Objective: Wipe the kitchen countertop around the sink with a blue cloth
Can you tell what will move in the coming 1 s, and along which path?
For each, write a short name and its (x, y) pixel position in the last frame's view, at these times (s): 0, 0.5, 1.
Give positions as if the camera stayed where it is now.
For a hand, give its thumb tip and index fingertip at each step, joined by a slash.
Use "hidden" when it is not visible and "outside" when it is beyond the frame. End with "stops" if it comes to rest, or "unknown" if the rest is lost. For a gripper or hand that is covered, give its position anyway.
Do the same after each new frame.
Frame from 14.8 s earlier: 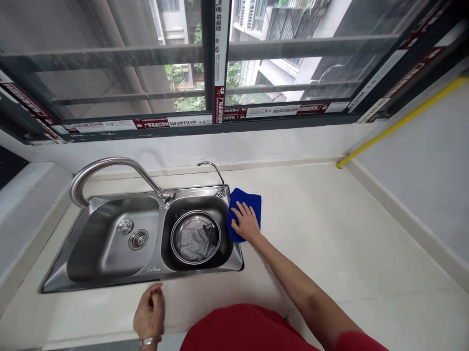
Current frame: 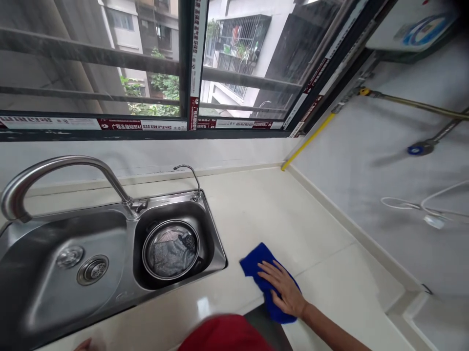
blue cloth: (271, 283) (255, 281) (232, 259)
right hand: (273, 293)/(257, 276) (259, 296)/(239, 275) (230, 269)/(215, 256)

